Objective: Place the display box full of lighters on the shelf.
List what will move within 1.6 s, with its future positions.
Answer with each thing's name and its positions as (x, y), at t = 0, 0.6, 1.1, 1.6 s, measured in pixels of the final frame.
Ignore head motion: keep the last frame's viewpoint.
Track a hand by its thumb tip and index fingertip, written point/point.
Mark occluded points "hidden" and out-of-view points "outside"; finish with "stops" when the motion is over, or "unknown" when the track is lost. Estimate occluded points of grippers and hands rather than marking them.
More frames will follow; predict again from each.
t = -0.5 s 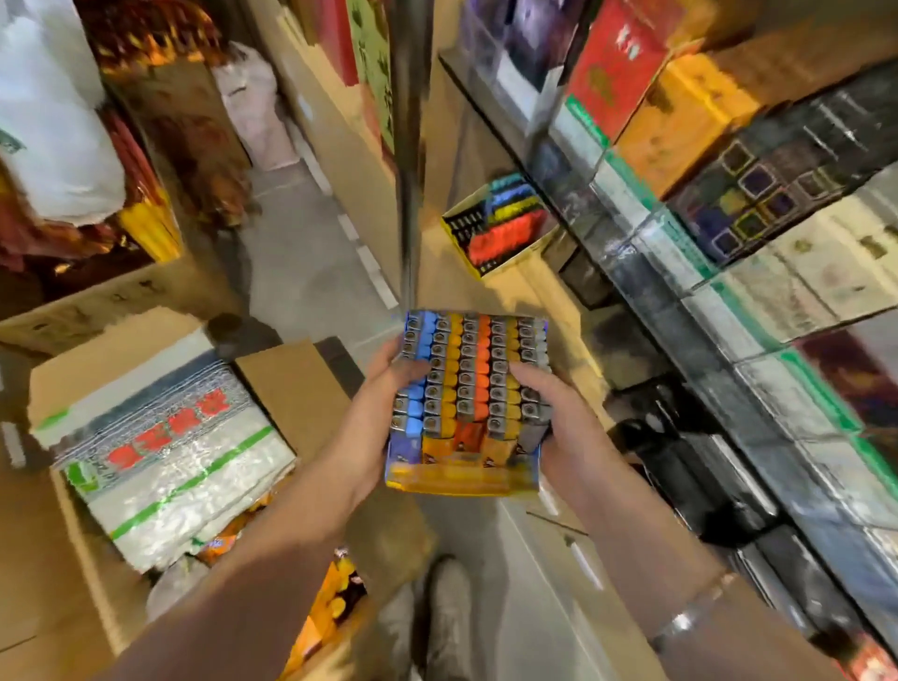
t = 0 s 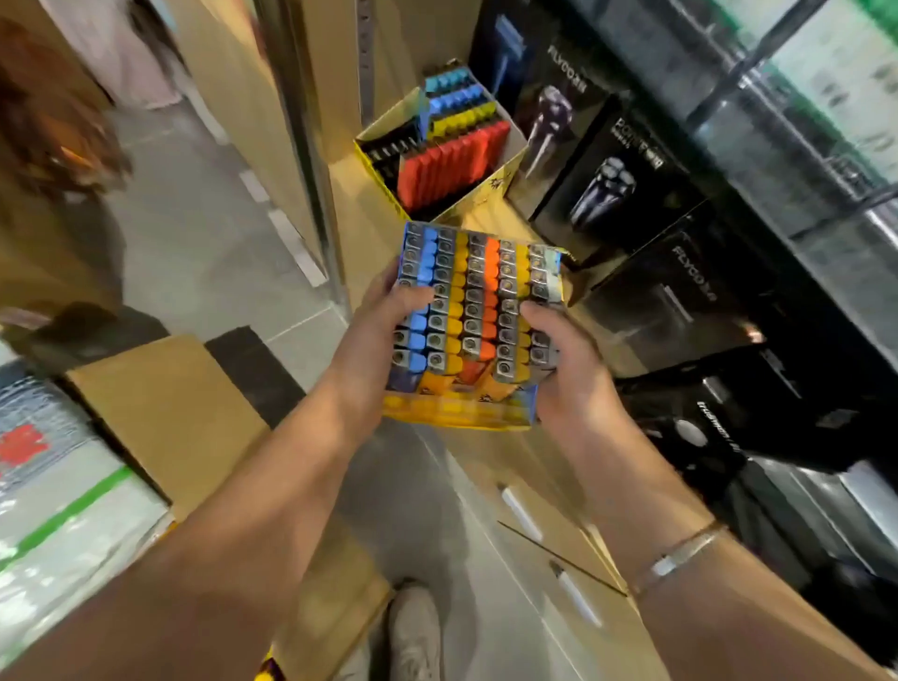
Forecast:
full display box of colorful lighters: (470, 323) (476, 310) (499, 294) (508, 266)
left hand: (431, 292)/(428, 258) (397, 372)/(396, 351) (407, 349)/(428, 310) (426, 328)/(447, 277)
right hand: (516, 311)/(501, 298) (521, 303)/(559, 268) (550, 315)/(591, 298) (458, 363)/(544, 309)

